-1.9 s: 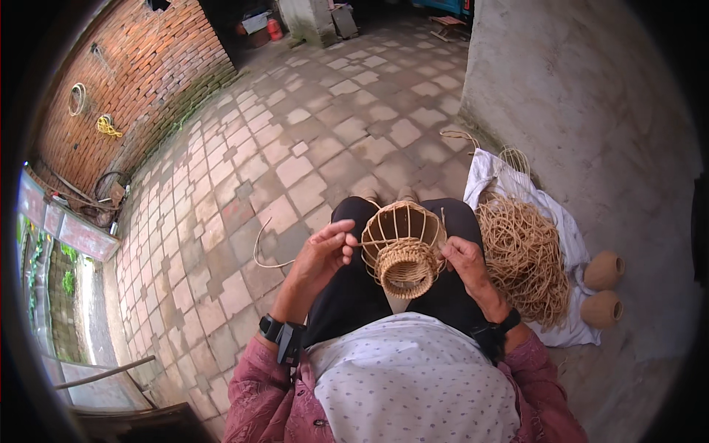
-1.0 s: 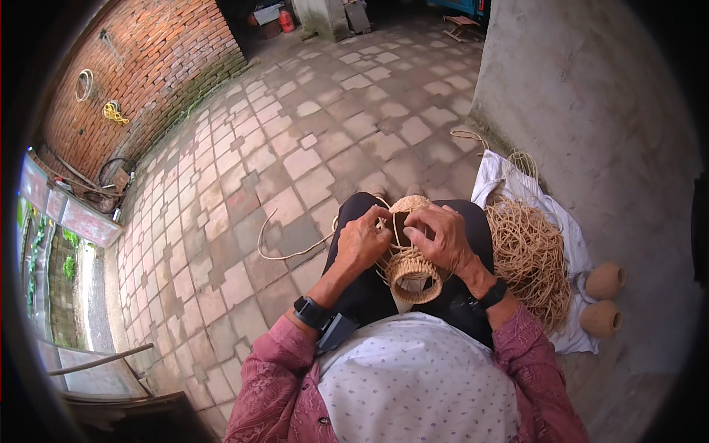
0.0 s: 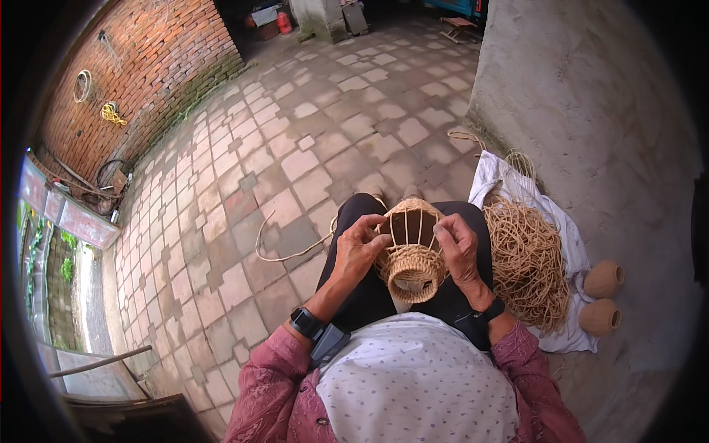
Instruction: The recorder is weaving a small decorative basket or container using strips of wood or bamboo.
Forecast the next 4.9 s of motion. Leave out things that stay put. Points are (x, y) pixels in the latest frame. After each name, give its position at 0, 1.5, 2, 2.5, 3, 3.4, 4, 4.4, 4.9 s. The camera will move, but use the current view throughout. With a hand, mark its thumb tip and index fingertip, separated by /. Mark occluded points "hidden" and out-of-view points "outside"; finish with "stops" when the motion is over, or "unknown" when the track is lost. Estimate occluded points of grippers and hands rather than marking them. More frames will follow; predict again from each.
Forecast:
left hand: (386, 238)/(384, 224) (383, 256)/(391, 247) (379, 243)/(387, 237) (383, 251)/(387, 242) (397, 239)/(394, 232) (385, 241)/(384, 248) (397, 226)/(401, 221) (385, 206)/(374, 223) (374, 219)/(370, 230)
right hand: (436, 228)/(438, 232) (436, 226)/(438, 231) (436, 227)/(439, 232) (437, 225)/(439, 230) (454, 229)/(453, 231) (432, 209)/(431, 206) (445, 246)/(445, 246) (445, 247)/(445, 246) (422, 226)/(423, 223)

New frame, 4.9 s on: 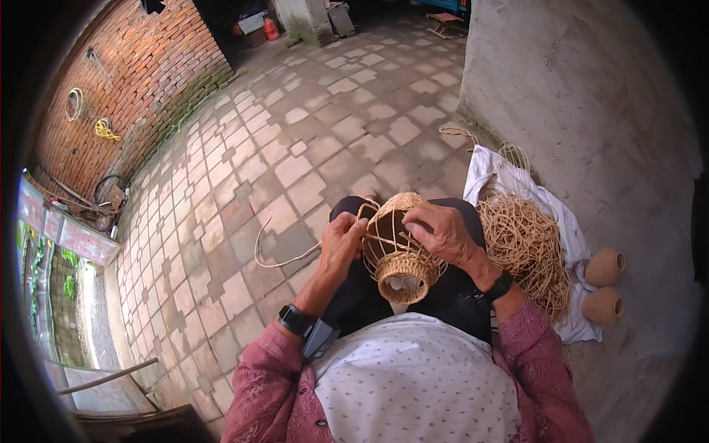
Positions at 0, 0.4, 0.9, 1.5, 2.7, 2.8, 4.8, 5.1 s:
long tan weaving strand: (304, 255) (307, 253) (307, 254) (316, 243) (322, 228) (322, 228) (265, 300) (290, 305)
left hand: (364, 222)/(361, 233) (358, 244)/(355, 255) (386, 234)/(385, 224) (340, 241)/(346, 235) (362, 252)/(357, 236) (360, 255)/(355, 239) (195, 306)/(197, 309) (210, 343)/(207, 345)
right hand: (411, 226)/(412, 223) (414, 230)/(421, 232) (424, 229)/(430, 235) (438, 224)/(441, 235) (424, 218)/(427, 220) (423, 218)/(427, 220) (450, 219)/(450, 218) (428, 228)/(430, 222)

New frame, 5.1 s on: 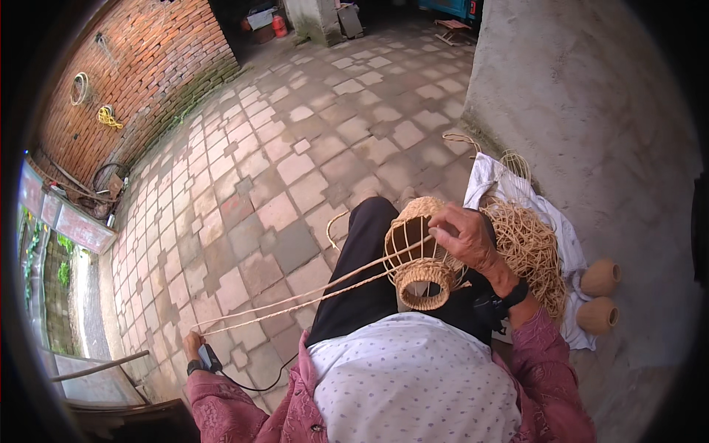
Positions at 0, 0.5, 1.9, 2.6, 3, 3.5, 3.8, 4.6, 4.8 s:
partly woven wicker basket: (423, 253) (420, 253) (413, 243) stops
long tan weaving strand: (288, 303) (318, 295) (352, 201) (341, 282) (343, 301) (346, 228) (377, 242) (340, 296) (349, 262)
left hand: (203, 339)/(199, 340) (242, 264)/(250, 264) (381, 236)/(380, 232) (396, 239)/(406, 228) (336, 222)/(342, 212) (289, 226)/(297, 216) (371, 240)/(369, 240) (345, 264)/(342, 264) (365, 275)/(359, 277)
right hand: (435, 230)/(437, 224) (424, 235)/(432, 232) (435, 240)/(445, 247) (424, 251)/(436, 256) (426, 252)/(439, 257) (432, 250)/(444, 256) (426, 249)/(440, 254) (429, 243)/(440, 249) (428, 243)/(439, 250)

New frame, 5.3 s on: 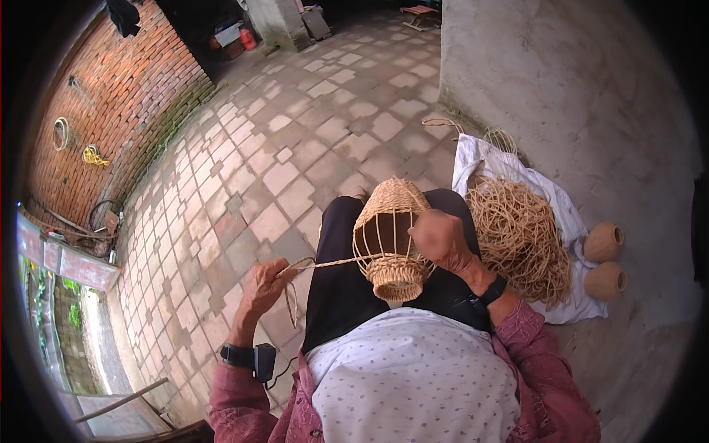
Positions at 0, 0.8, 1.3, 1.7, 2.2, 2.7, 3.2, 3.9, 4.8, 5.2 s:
long tan weaving strand: (305, 267) (309, 269) (309, 236) (316, 223) (356, 190) (261, 258) (352, 247) (323, 281) (314, 226) (316, 223)
left hand: (292, 271)/(283, 277) (289, 230)/(296, 225) (379, 238)/(374, 228) (364, 234)/(363, 221) (371, 244)/(365, 232) (192, 276)/(191, 266) (350, 252)/(351, 257) (273, 262)/(274, 262) (365, 238)/(365, 230) (378, 242)/(375, 226)
right hand: (413, 233)/(425, 237) (382, 235)/(399, 235) (385, 240)/(400, 242) (396, 234)/(414, 238) (402, 227)/(419, 238) (423, 213)/(434, 227) (419, 215)/(431, 228) (435, 209)/(446, 227) (431, 217)/(442, 224) (396, 238)/(400, 235)

